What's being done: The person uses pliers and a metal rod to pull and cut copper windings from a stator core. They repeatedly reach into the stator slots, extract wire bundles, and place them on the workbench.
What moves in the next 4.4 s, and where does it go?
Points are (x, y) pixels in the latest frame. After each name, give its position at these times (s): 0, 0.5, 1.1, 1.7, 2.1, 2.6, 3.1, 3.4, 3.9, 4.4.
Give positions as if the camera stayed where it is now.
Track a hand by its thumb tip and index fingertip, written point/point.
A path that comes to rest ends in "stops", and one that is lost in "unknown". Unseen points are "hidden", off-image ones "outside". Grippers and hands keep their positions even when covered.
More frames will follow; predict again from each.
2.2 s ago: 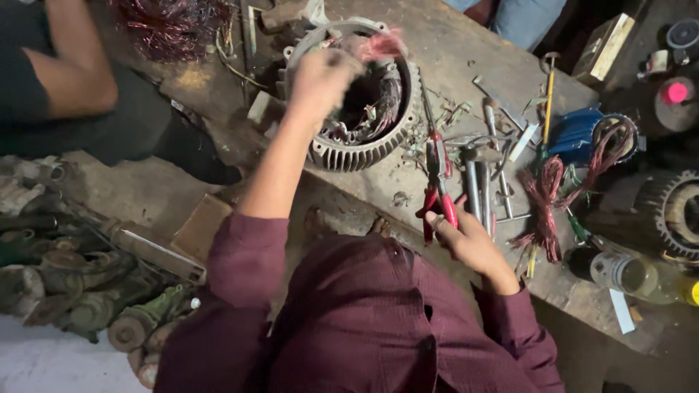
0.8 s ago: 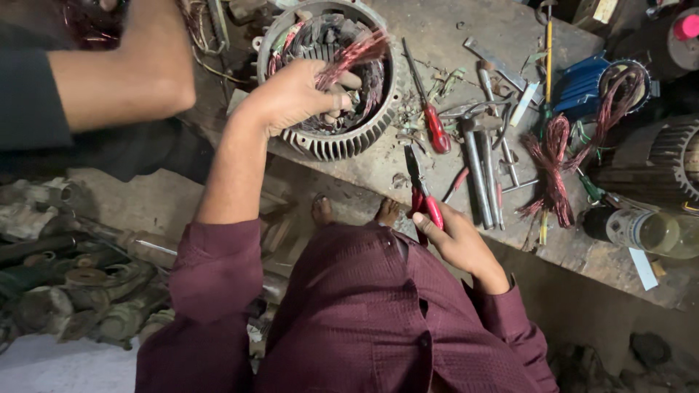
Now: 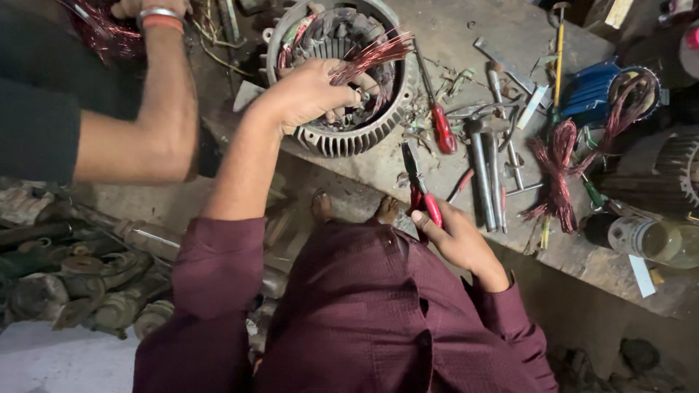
red-handled pliers: (418, 191) (416, 191) (429, 170) (383, 137) (393, 152) (430, 175) (462, 195) (428, 144) (419, 165) (419, 165)
red-handled screwdriver: (437, 111) (437, 111) (437, 111) (437, 111) (437, 111) (437, 111) (437, 111) (437, 111) (490, 118) (464, 113)
grey finned motor stator: (339, 74) (339, 74) (339, 74) (339, 74) (339, 74) (339, 74) (339, 74) (339, 74) (339, 74) (336, 88)
copper wire bundle: (369, 58) (373, 55) (362, 65) (396, 63) (412, 100) (535, 77) (277, 25) (225, 14) (225, 14) hidden
left hand: (354, 98)/(365, 88) (374, 87)/(367, 91) (366, 81)/(352, 77) (383, 81)/(374, 71) (410, 114)/(408, 104) (488, 133)/(495, 73) unknown
right hand: (416, 216)/(427, 212) (414, 217)/(424, 209) (425, 195)/(447, 186) (403, 159)/(406, 140) (403, 187)/(423, 152) (427, 164)/(460, 130) (450, 209)/(468, 187) (422, 157)/(447, 135) (499, 137)/(504, 113) (542, 135)/(511, 113)

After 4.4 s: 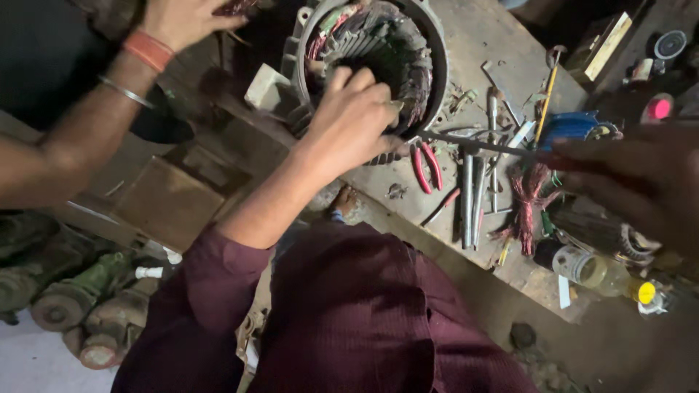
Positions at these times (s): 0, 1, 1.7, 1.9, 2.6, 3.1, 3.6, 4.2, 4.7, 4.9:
red-handled screwdriver: (535, 156) (456, 184) (419, 170) (421, 160) (430, 218) (407, 201) (417, 183) (411, 175) (459, 207) (463, 182)
grey finned motor stator: (371, 74) (367, 90) (352, 77) (373, 72) (371, 85) (373, 86) (370, 86) stops
left hand: (398, 133)/(384, 115) (378, 68)/(363, 63) (310, 36)/(298, 36) (318, 37)/(305, 39) (319, 39)/(304, 25) (322, 40)/(307, 25) (322, 42)/(306, 24) (316, 41)/(303, 18) (365, 90)/(349, 72) (406, 134)/(386, 130)
right hand: (564, 179)/(540, 149) (474, 211)/(475, 189) (449, 232)/(460, 218) (443, 216)/(454, 205) (458, 255)/(461, 215) (454, 235)/(430, 188) (432, 222)/(445, 213) (405, 197)/(415, 198) (443, 223)/(456, 222) (440, 201)/(458, 188)

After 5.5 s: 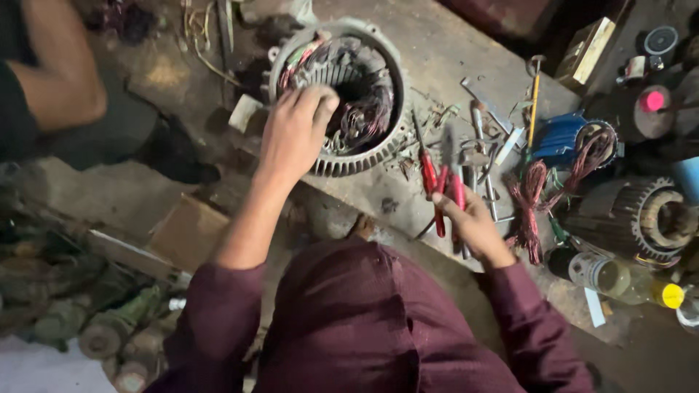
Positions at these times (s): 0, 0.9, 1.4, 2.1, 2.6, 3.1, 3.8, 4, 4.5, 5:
red-handled pliers: (451, 180) (413, 166) (426, 192) (395, 141) (382, 142) (419, 184) (434, 224) (428, 207) (384, 143) (411, 168)
grey finned motor stator: (336, 96) (313, 81) (330, 95) (344, 100) stops
copper wire bundle with insulation strips: hidden hidden hidden (369, 96) (369, 96) (384, 91) (362, 91) (357, 83) (373, 87) (376, 91)
left hand: (334, 100)/(331, 96) (339, 89)/(333, 90) (383, 152)/(353, 118) (343, 107)/(334, 97) (343, 106)/(339, 104) (378, 117)/(361, 107) (359, 116)/(344, 105) (351, 102)/(335, 92) (351, 105)/(338, 103) (362, 120)/(345, 105)
right hand: (439, 197)/(434, 188) (413, 187)/(423, 190) (431, 207)/(424, 212) (412, 168)/(417, 123) (397, 157)/(412, 153) (417, 194)/(415, 193) (432, 240)/(427, 238) (426, 223)/(438, 206) (414, 163)/(420, 158) (408, 176)/(400, 173)

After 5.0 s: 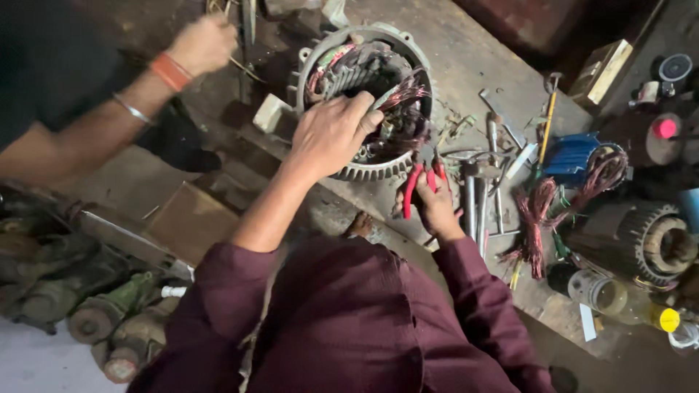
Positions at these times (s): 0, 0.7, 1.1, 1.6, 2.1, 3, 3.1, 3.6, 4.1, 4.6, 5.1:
red-handled pliers: (424, 172) (456, 192) (429, 156) (421, 146) (443, 120) (427, 139) (434, 155) (444, 176) (447, 169) (442, 207) (424, 174)
copper wire bundle with insulation strips: (400, 94) (416, 77) (405, 95) (408, 92) (401, 98) (391, 78) (397, 99) (420, 114) (432, 132) (393, 118) outside
left hand: (382, 122)/(365, 105) (399, 80)/(416, 42) (376, 111)/(379, 85) (394, 109)/(373, 106) (394, 122)/(368, 126) (374, 107)/(349, 102) (378, 119)/(357, 103) (432, 134)/(421, 107) (425, 156)/(413, 136) (350, 176)/(356, 171) (250, 23)/outside
right hand: (420, 180)/(411, 176) (454, 215)/(437, 197) (442, 178)/(414, 163) (435, 172)/(405, 157) (456, 153)/(466, 164) (426, 185)/(433, 173) (435, 196)/(432, 183) (459, 176)/(429, 173) (444, 191)/(431, 186) (446, 237)/(434, 217) (417, 198)/(435, 180)

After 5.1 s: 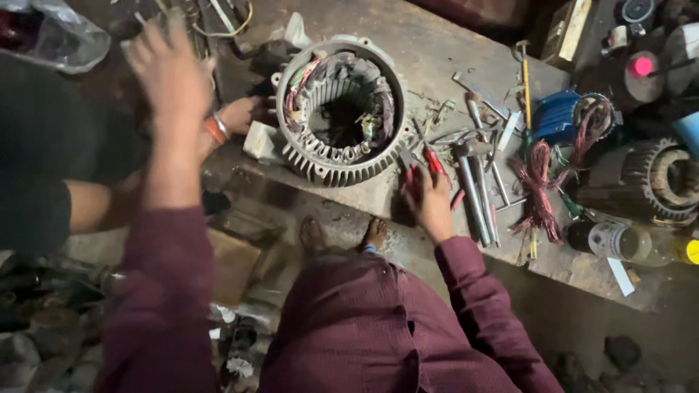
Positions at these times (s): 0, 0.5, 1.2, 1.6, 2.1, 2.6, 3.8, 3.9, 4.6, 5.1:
red-handled pliers: (411, 169) (416, 182) (416, 182) (416, 182) (416, 182) (416, 182) (416, 182) (416, 182) (452, 171) (430, 181)
red-handled screwdriver: (428, 151) (468, 153) (487, 141) (468, 158) (451, 157) (430, 158) (446, 165) (448, 172) (477, 230) (477, 230)
grey finned motor stator: (342, 109) (342, 109) (342, 109) (355, 115) (347, 116) (341, 120) (331, 126) (331, 126) (331, 126) (344, 134)
copper wire bundle with insulation strips: (180, 27) (200, 111) stops
left hand: (215, 71)/(174, 23) (378, 143)/(373, 132) (307, 81)/(277, 61) (371, 145)/(361, 157) (420, 160)/(394, 161) (353, 155)/(334, 151) (340, 115)/(318, 110) (384, 124)/(355, 123) (369, 110)/(351, 113) (400, 159)/(379, 139)
right hand: (413, 194)/(425, 172) (474, 165)/(477, 148) (528, 137)/(495, 119) (509, 158)/(484, 143) (474, 159)/(471, 132) (478, 187)/(480, 167) (465, 190)/(476, 179) (464, 189)/(476, 175) (442, 169)/(437, 171) (442, 157)/(425, 162)

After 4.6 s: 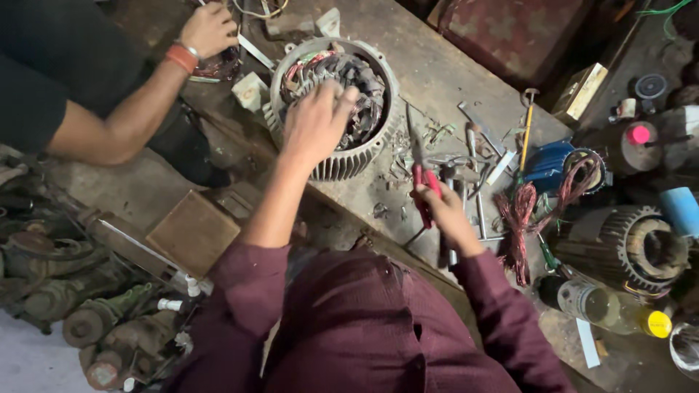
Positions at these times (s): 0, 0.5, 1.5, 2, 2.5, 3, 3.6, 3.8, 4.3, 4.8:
red-handled pliers: (422, 178) (388, 162) (372, 152) (395, 157) (392, 177) (388, 160) (396, 163) (341, 126) (319, 142) outside
copper wire bundle: (369, 109) (365, 117) (356, 132) (364, 121) (376, 115) (379, 116) (355, 83) (359, 92) (342, 94) hidden
left hand: (361, 99)/(346, 101) (376, 152)/(361, 126) (467, 174)/(454, 157) (442, 225)/(449, 201) (374, 92)/(355, 104) (380, 98)/(369, 123) (343, 59)/(345, 94) (350, 69)/(342, 105) (357, 115)/(349, 121) (404, 93)/(403, 82)
right hand: (420, 189)/(416, 190) (419, 168)/(403, 171) (442, 192)/(423, 177) (407, 208)/(398, 198) (414, 171)/(398, 177) (412, 184)/(408, 182) (417, 197)/(427, 160) (384, 175)/(392, 128) (351, 182)/(368, 157) (410, 77)/(462, 22)

